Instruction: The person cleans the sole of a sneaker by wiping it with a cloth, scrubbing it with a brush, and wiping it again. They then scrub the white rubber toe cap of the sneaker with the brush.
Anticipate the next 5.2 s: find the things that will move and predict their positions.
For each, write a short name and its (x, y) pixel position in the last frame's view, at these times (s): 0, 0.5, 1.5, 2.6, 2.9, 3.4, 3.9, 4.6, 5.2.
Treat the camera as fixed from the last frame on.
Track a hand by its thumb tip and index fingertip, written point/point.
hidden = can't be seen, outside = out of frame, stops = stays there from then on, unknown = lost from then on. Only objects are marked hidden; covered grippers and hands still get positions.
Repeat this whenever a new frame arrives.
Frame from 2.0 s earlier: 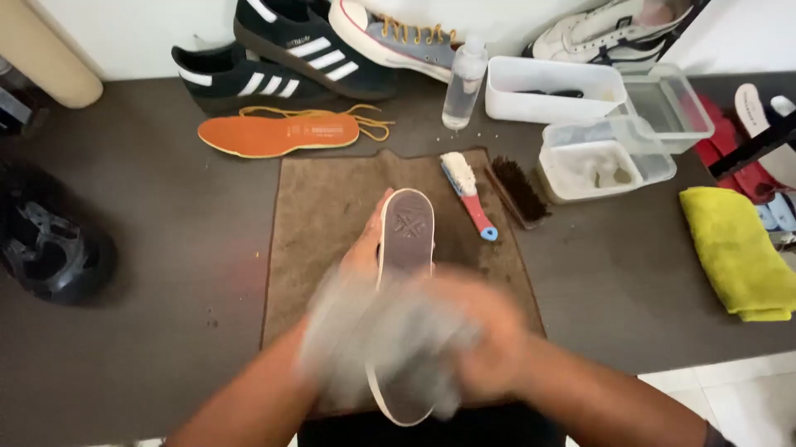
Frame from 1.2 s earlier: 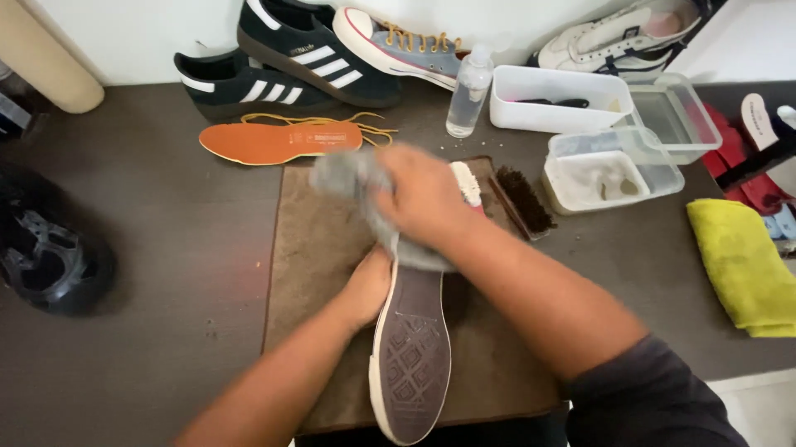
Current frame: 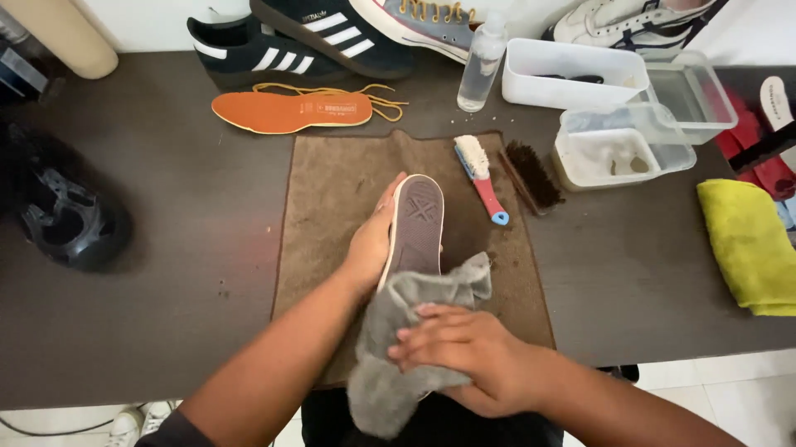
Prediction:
sneaker with brown patterned sole: (412, 258) (406, 320) (411, 278) (402, 258) (402, 271) (407, 269) (412, 274) (393, 257) (408, 258)
grey cloth: (404, 335) (414, 259) (680, 254) (690, 259) stops
left hand: (394, 195)/(403, 175) (428, 220)/(429, 189) (381, 190)/(390, 165) (246, 244)/(290, 223) (254, 262)/(292, 263) (267, 270)/(299, 265) (295, 287)/(315, 294) (367, 199)/(430, 208) (368, 194)/(436, 214)
right hand: (437, 385)/(402, 368) (437, 307)/(398, 274) (636, 266)/(660, 237) (500, 288)/(493, 191) (505, 283)/(490, 185) (510, 284)/(523, 184) (517, 264)/(496, 183) (490, 183)/(445, 96) (496, 194)/(501, 187)

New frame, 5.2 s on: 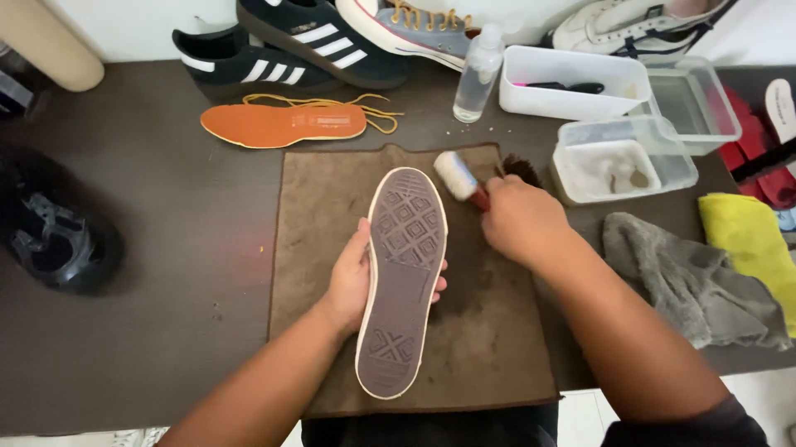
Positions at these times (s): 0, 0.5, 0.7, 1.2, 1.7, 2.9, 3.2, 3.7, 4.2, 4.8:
sneaker with brown patterned sole: (402, 283) (403, 288) (403, 293) (398, 299) (405, 299) (408, 303) (408, 302) (397, 306) (413, 307) (411, 309)
red and blue scrub brush: (470, 189) (442, 240) (433, 293) (434, 296) (477, 238) (465, 239) (461, 256) (424, 303) (469, 227) (464, 226)
left hand: (360, 218)/(430, 238) (378, 221)/(435, 232) (381, 231)/(423, 239) (389, 226)/(431, 232) (388, 236)/(437, 247) (390, 236)/(430, 259) (387, 234)/(420, 257) (387, 228)/(420, 254) (405, 230)/(448, 256) (400, 238)/(446, 254)
right hand: (491, 213)/(497, 206) (449, 211)/(479, 227) (430, 251)/(456, 253) (434, 241)/(458, 253) (483, 196)/(502, 208) (465, 197)/(477, 207) (454, 204)/(472, 221) (417, 243)/(433, 258) (472, 183)/(485, 192) (452, 183)/(474, 191)

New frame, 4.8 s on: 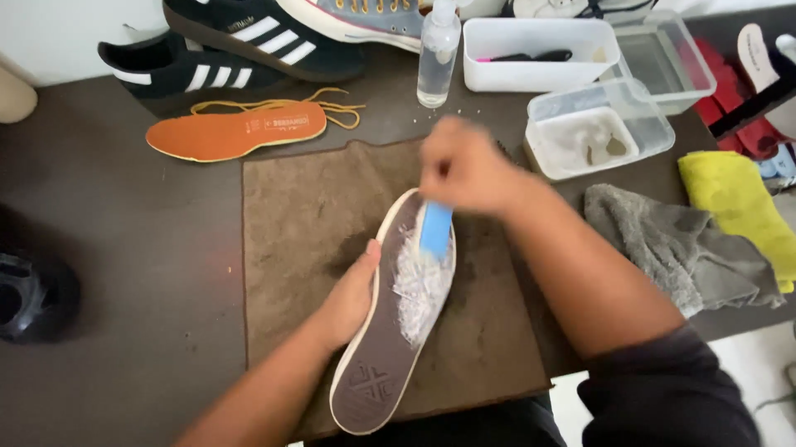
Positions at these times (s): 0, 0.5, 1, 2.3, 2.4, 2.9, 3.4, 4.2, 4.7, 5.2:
red and blue scrub brush: (437, 221) (400, 284) (418, 216) (423, 212) (403, 229) (416, 240) (423, 214) (458, 286) (454, 231) (432, 272)
left hand: (375, 238)/(426, 248) (382, 236)/(417, 238) (374, 244)/(416, 251) (374, 253)/(413, 249) (364, 260)/(386, 246) (366, 253)/(401, 250) (368, 247)/(411, 258) (369, 250)/(421, 263) (371, 242)/(422, 252) (367, 249)/(421, 257)
right hand: (421, 175)/(445, 181) (367, 238)/(396, 235) (402, 170)/(423, 166) (410, 167)/(426, 171) (383, 183)/(395, 186) (401, 197)/(410, 194) (418, 171)/(427, 174) (437, 229)/(453, 241) (454, 172)/(473, 184) (417, 220)/(437, 218)

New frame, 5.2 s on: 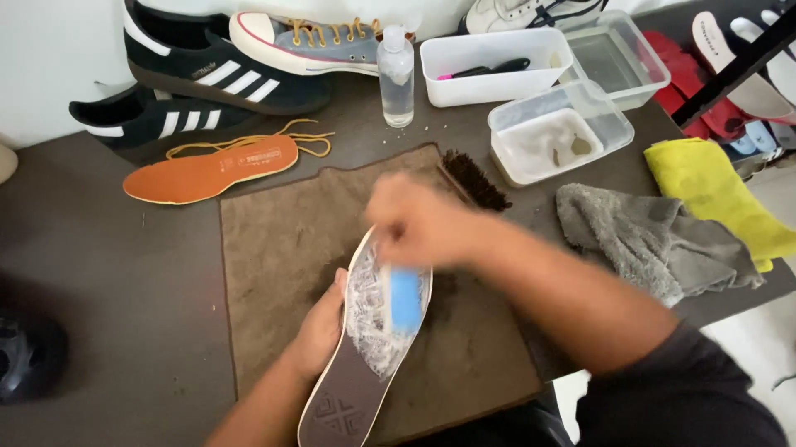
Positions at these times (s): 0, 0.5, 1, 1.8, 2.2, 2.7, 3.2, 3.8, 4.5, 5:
sneaker with brown patterned sole: (367, 338) (377, 341) (373, 352) (382, 338) (368, 338) (376, 337) (365, 337) (377, 343) (378, 352) (376, 354)
red and blue scrub brush: (403, 291) (411, 247) (387, 314) (402, 285) (398, 334) (438, 268) (413, 283) (415, 248) (383, 296) (396, 288)
left hand: (342, 274)/(398, 275) (355, 270)/(399, 272) (364, 270)/(397, 273) (341, 271)/(379, 274) (347, 265)/(389, 268) (355, 271)/(402, 281) (351, 264)/(392, 272) (363, 269)/(407, 282) (365, 271)/(402, 290) (354, 268)/(387, 303)
right hand: (385, 240)/(402, 237) (391, 196)/(412, 199) (354, 273)/(375, 264) (385, 229)/(409, 231) (379, 274)/(392, 284) (419, 217)/(442, 227) (395, 225)/(416, 236) (398, 198)/(414, 204) (352, 250)/(374, 247) (372, 249)/(389, 239)

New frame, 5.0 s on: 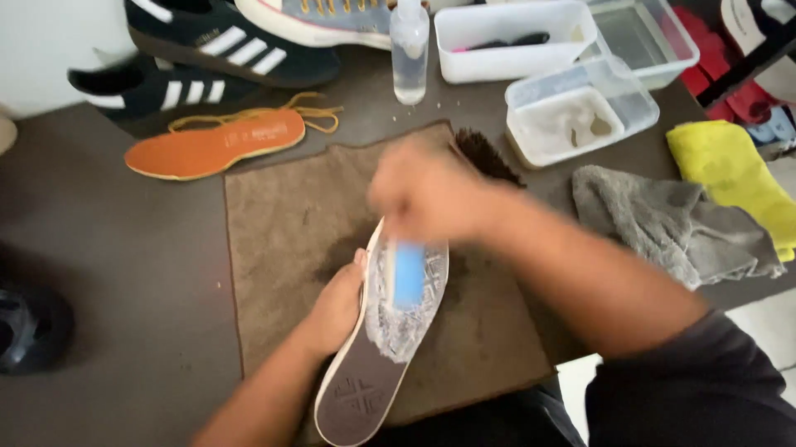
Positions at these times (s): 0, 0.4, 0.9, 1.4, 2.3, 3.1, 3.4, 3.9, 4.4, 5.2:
sneaker with brown patterned sole: (386, 332) (381, 308) (370, 311) (376, 303) (352, 286) (355, 292) (365, 302) (390, 335) (392, 326) (386, 316)
grey cloth: (672, 226) (672, 226) (672, 226) (672, 226) (705, 245) (677, 242) (637, 196) (331, 276) (353, 272) (343, 280)
red and blue scrub brush: (407, 266) (433, 235) (462, 175) (441, 173) (435, 183) stops
left hand: (364, 245)/(397, 281) (343, 244)/(378, 248) (339, 245)/(391, 236) (339, 243)/(386, 241) (318, 259)/(319, 252) (329, 254)/(330, 240) (320, 249)/(341, 237) (346, 258)/(354, 235) (356, 250)/(365, 226) (351, 253)/(392, 251)
right hand: (383, 225)/(401, 215) (419, 170)/(458, 185) (497, 188)/(487, 189) (449, 204)/(448, 201) (600, 229)/(608, 179) (600, 231)/(618, 219) (663, 180)/(662, 151) (356, 315)/(329, 244) (343, 273)/(334, 190) (356, 306)/(332, 263)

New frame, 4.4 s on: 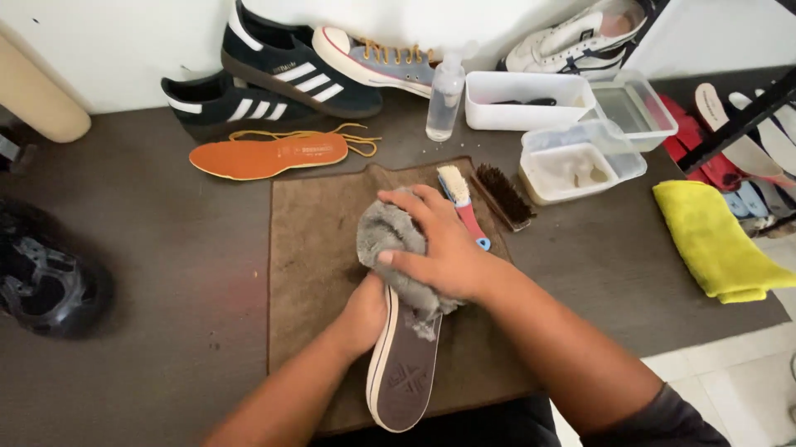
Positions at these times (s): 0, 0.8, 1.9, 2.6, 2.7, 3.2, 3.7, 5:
sneaker with brown patterned sole: (407, 333) (402, 323) (401, 314) (401, 304) (397, 309) (393, 305) (407, 307) (392, 327)
grey cloth: (400, 255) (397, 255) (399, 219) (442, 178) (448, 207) (422, 277) (507, 229) (443, 246)
left hand: (382, 257)/(389, 240) (377, 260)/(412, 264) (371, 247)/(414, 241) (370, 253)/(419, 250) (367, 251)/(420, 250) (364, 246)/(407, 273) (383, 254)/(442, 258) (390, 246)/(416, 267)
right hand: (382, 264)/(381, 194) (392, 293)/(377, 252) (399, 230)/(391, 196) (439, 198)/(434, 175) (418, 222)/(408, 200) (420, 341)/(392, 328) (567, 189)/(529, 159) (392, 348)/(407, 338)

